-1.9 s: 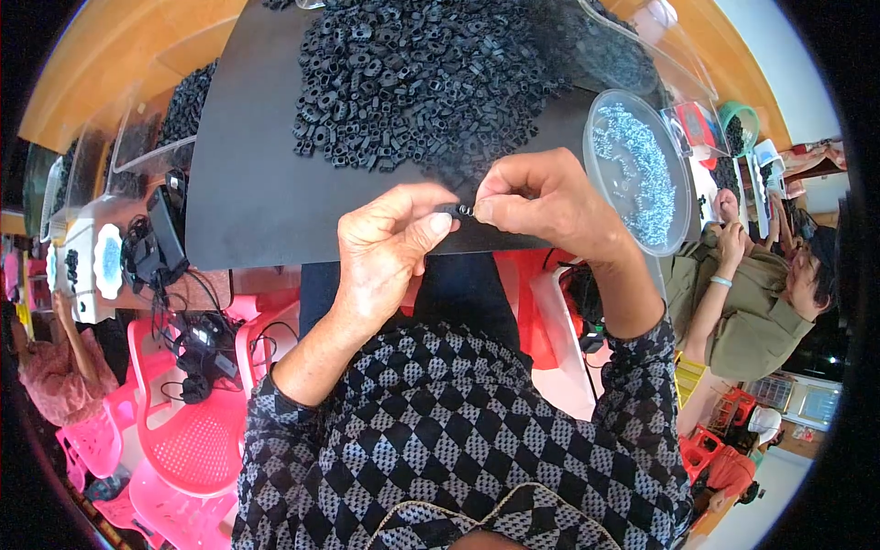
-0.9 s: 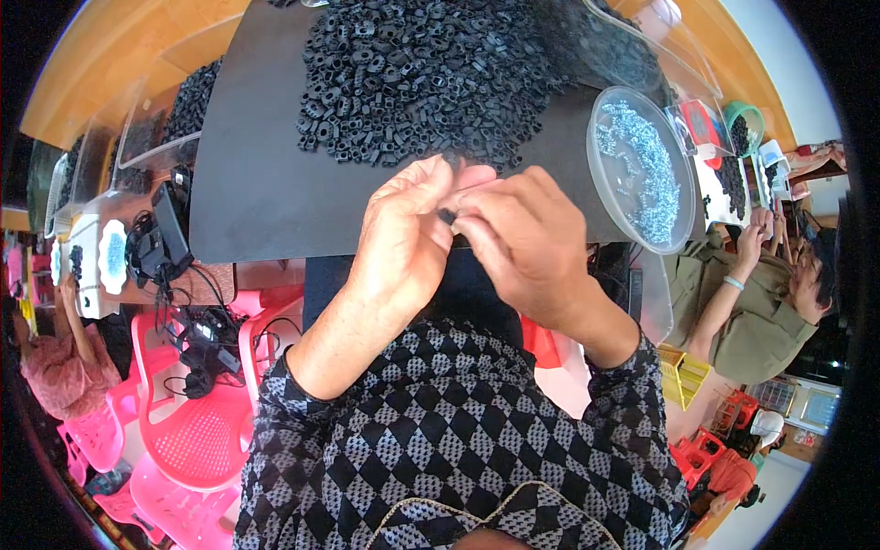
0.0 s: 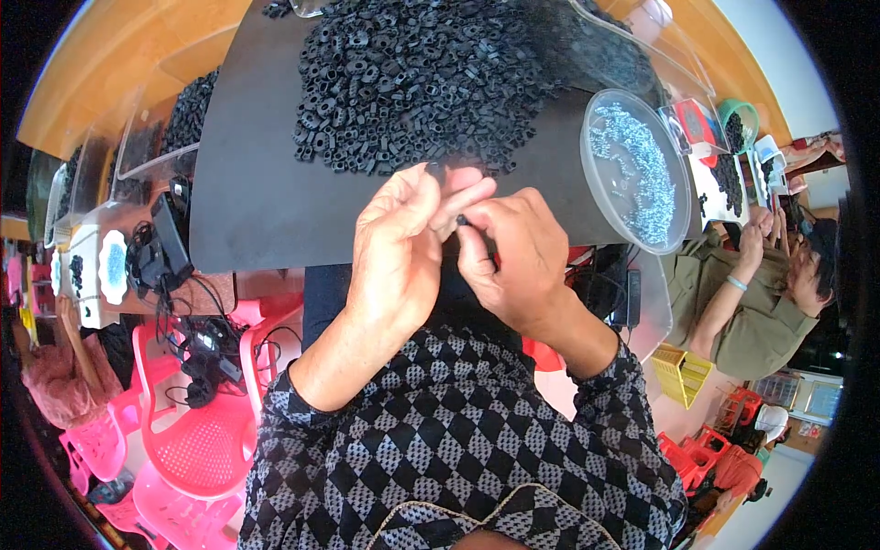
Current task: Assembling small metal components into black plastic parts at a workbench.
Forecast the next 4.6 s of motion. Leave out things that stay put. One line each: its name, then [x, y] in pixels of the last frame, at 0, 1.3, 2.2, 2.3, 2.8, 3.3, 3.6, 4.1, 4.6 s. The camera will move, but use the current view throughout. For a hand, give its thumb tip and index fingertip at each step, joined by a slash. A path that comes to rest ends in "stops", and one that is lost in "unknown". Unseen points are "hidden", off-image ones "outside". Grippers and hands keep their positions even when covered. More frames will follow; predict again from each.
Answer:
black plastic housing: [435, 170] [461, 202] [470, 229] [470, 231] [467, 235] [468, 236] [467, 238] [467, 241] [469, 245]
small black plastic insert: [462, 220] [478, 214] [487, 231] [486, 233] [482, 234] [482, 238] stops
left hand: [426, 174]/[445, 174] [461, 210]/[460, 194] [473, 237]/[477, 215] [473, 238]/[479, 217] [469, 241]/[478, 225] [471, 242]/[478, 229] [473, 244]/[475, 228] [472, 248]/[474, 232] [474, 251]/[477, 230]
right hand: [471, 224]/[475, 211] [480, 233]/[493, 210] [500, 240]/[511, 243] [499, 241]/[511, 242] [496, 239]/[496, 249] [494, 242]/[499, 244] [491, 242]/[495, 243] [492, 241]/[507, 248] [496, 248]/[509, 254]

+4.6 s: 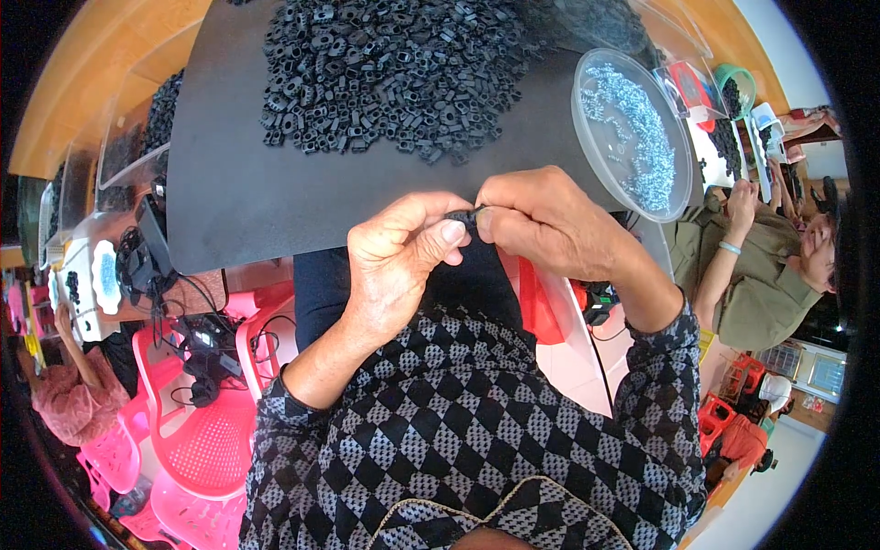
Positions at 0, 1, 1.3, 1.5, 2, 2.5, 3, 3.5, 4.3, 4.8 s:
black plastic housing: [458, 217] [466, 218] [469, 189] [479, 183] [490, 204] [505, 193] hidden hidden hidden hidden
left hand: [464, 223]/[466, 201] [468, 225]/[475, 207] [468, 200]/[477, 187] [473, 193]/[484, 186] [475, 204]/[486, 209] [487, 196]/[496, 192] [418, 171]/[412, 146] [413, 120]/[438, 112] [450, 131]/[457, 113] [464, 160]/[465, 138]
right hand: [487, 218]/[502, 225] [499, 239]/[508, 229] [487, 222]/[493, 177] [487, 212]/[495, 157] [494, 218]/[515, 199] [511, 198]/[532, 179] outside outside [528, 136]/[534, 121] [497, 180]/[501, 150]

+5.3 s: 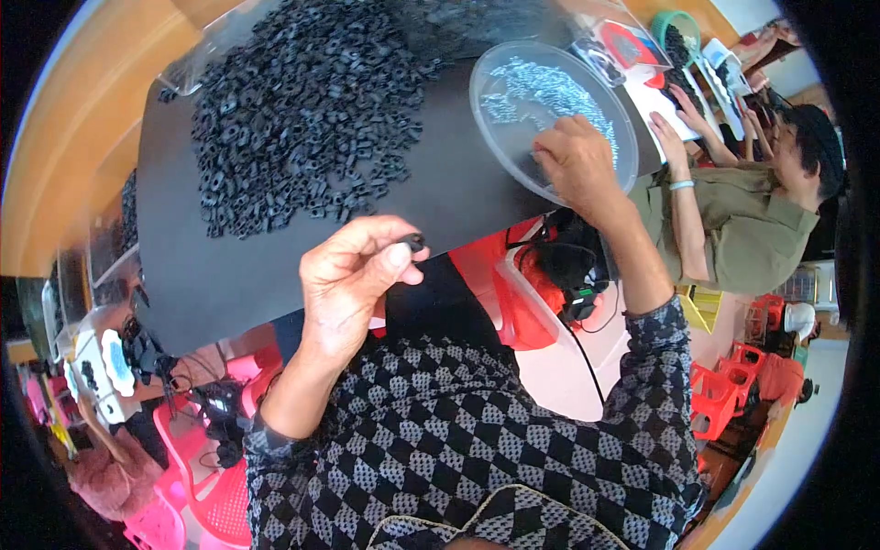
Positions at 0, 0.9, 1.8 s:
black plastic housing: [411, 242] [407, 245] [396, 257]
left hand: [405, 243]/[409, 229] [404, 246]/[410, 236] [389, 259]/[397, 240]
right hand: [543, 152]/[544, 148] [433, 241]/[413, 229] [418, 250]/[392, 238]

